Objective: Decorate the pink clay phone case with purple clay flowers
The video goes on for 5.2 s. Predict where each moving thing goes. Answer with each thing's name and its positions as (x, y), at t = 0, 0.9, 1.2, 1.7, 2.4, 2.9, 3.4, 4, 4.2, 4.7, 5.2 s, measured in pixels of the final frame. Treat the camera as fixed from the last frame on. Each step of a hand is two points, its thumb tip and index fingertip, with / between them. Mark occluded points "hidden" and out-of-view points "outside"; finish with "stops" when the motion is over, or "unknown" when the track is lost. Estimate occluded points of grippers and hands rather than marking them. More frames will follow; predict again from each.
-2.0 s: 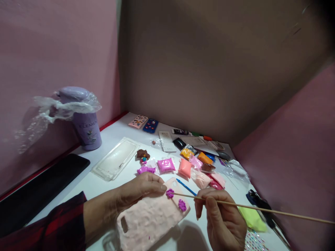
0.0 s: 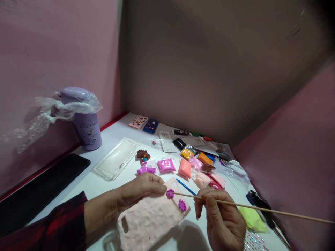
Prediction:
pink clay-covered phone case: (152, 219) (152, 219) (156, 212) (167, 206) (173, 198) (174, 198) stops
long wooden skewer: (251, 207) (251, 208) (248, 209) (225, 207) (193, 210) (197, 221) stops
left hand: (170, 189)/(164, 193) (170, 188)/(164, 193) (168, 182)/(163, 185) (168, 183)/(167, 182) (168, 182)/(172, 173) (173, 190)/(171, 171) (175, 195)/(175, 179) (175, 197)/(174, 182) stops
right hand: (210, 197)/(204, 200) (211, 199)/(207, 203) (217, 196)/(212, 193) (209, 191)/(203, 185) (198, 215)/(189, 212) (190, 212)/(187, 216) (187, 209)/(180, 210) (186, 210)/(180, 215) (185, 208)/(180, 214) stops

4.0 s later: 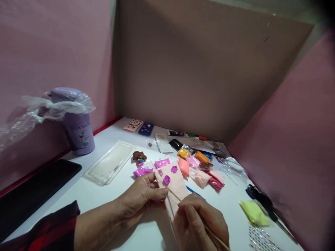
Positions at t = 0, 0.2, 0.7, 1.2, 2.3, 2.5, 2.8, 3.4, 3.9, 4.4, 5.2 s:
pink clay-covered phone case: (175, 197) (175, 196) (175, 197) (175, 197) (175, 198) (175, 198) (175, 198) (175, 198) (175, 198) (176, 202) (159, 168)
long wooden skewer: (198, 218) (198, 218) (198, 218) (198, 218) (201, 217) (201, 217) (200, 217) (201, 218) (201, 218) (209, 219) (205, 210)
left hand: (174, 193)/(172, 179) (173, 192)/(173, 179) (174, 192)/(172, 180) (173, 193)/(173, 180) (173, 192)/(173, 179) (173, 191)/(174, 179) (173, 192)/(174, 179) (173, 192)/(173, 180) (173, 192)/(174, 180) (173, 191)/(173, 177) (150, 159)/(153, 153)
right hand: (186, 206)/(181, 212) (185, 204)/(181, 211) (185, 205)/(180, 211) (185, 204)/(179, 210) (185, 200)/(181, 209) (190, 200)/(182, 211) (188, 200)/(182, 210) (190, 201)/(182, 212) (187, 201)/(182, 211) (203, 203)/(190, 213) (206, 178)/(198, 165)

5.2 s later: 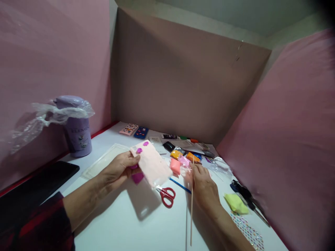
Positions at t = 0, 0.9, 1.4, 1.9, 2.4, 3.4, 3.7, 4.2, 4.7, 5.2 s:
pink clay-covered phone case: (152, 165) (164, 205) (161, 203) (159, 201) (157, 204) (156, 217) (156, 220) stops
long wooden skewer: (192, 201) hidden hidden (176, 208) (185, 184) hidden hidden hidden hidden hidden
red-handled scissors: (165, 195) (165, 195) (165, 195) (165, 195) (165, 195) (180, 191) (181, 189) (183, 191) hidden hidden
left hand: (144, 157)/(146, 152) (160, 190)/(166, 178) (160, 183)/(161, 182) (159, 182)/(152, 184) (158, 182)/(152, 184) (155, 191)/(151, 188) (155, 189)/(151, 188) (150, 189)/(146, 194) (158, 176)/(144, 188) (158, 179)/(155, 169)
right hand: (194, 174)/(187, 163) (173, 183)/(173, 184) (172, 182)/(172, 183) (180, 177)/(174, 185) (184, 182)/(183, 190) (185, 188)/(185, 190) (187, 187)/(187, 190) (185, 181)/(186, 187) (181, 180)/(182, 187) (179, 182)/(180, 189)

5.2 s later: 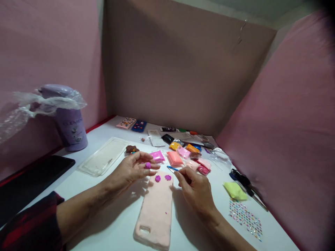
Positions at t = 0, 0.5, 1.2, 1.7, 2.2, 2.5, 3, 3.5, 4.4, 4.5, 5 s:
small piece of purple clay: (148, 165) (151, 165) (153, 170) (151, 163) (168, 168) (168, 174) (168, 174) (168, 175) stops
left hand: (156, 169)/(153, 160) (154, 162)/(149, 170) (157, 170)/(157, 172) (157, 165)/(156, 161) (171, 161)/(165, 172) (171, 167)/(164, 182) (169, 165)/(163, 182) (170, 168)/(164, 181) (169, 166)/(164, 180) (170, 168)/(164, 182) (170, 170)/(164, 181)
right hand: (178, 173)/(179, 179) (177, 172)/(178, 179) (173, 180)/(171, 184) (171, 169)/(169, 173) (170, 176)/(170, 165) (169, 179)/(165, 173) (172, 178)/(168, 175) (171, 179)/(168, 174) (173, 179)/(170, 177) stops

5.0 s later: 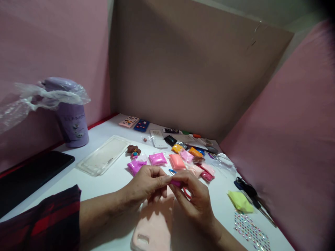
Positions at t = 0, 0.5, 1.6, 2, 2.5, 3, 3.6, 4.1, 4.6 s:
right hand: (175, 186)/(172, 183) (175, 185)/(172, 182) (173, 185)/(170, 182) (174, 184)/(171, 181) (173, 185)/(169, 182) (177, 184)/(175, 186) (176, 178)/(173, 178) (176, 183)/(171, 183) (176, 184)/(169, 182)

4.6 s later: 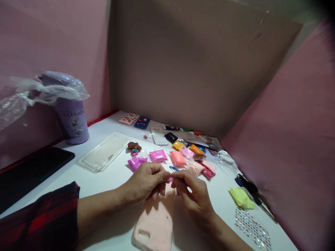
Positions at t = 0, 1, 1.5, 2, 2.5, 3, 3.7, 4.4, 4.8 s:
left hand: (174, 173)/(167, 183) (174, 177)/(168, 185) (174, 181)/(167, 185) (176, 174)/(162, 186) (173, 171)/(161, 189) (172, 170)/(163, 183) (174, 177)/(165, 180) (172, 170)/(161, 185) (169, 165)/(165, 181)
right hand: (177, 181)/(170, 179) (177, 180)/(170, 177) (177, 181)/(169, 178) (174, 183)/(168, 181) (173, 183)/(168, 182) (173, 184)/(167, 181) (174, 184)/(168, 182) (173, 186)/(167, 184) (171, 186)/(166, 187)

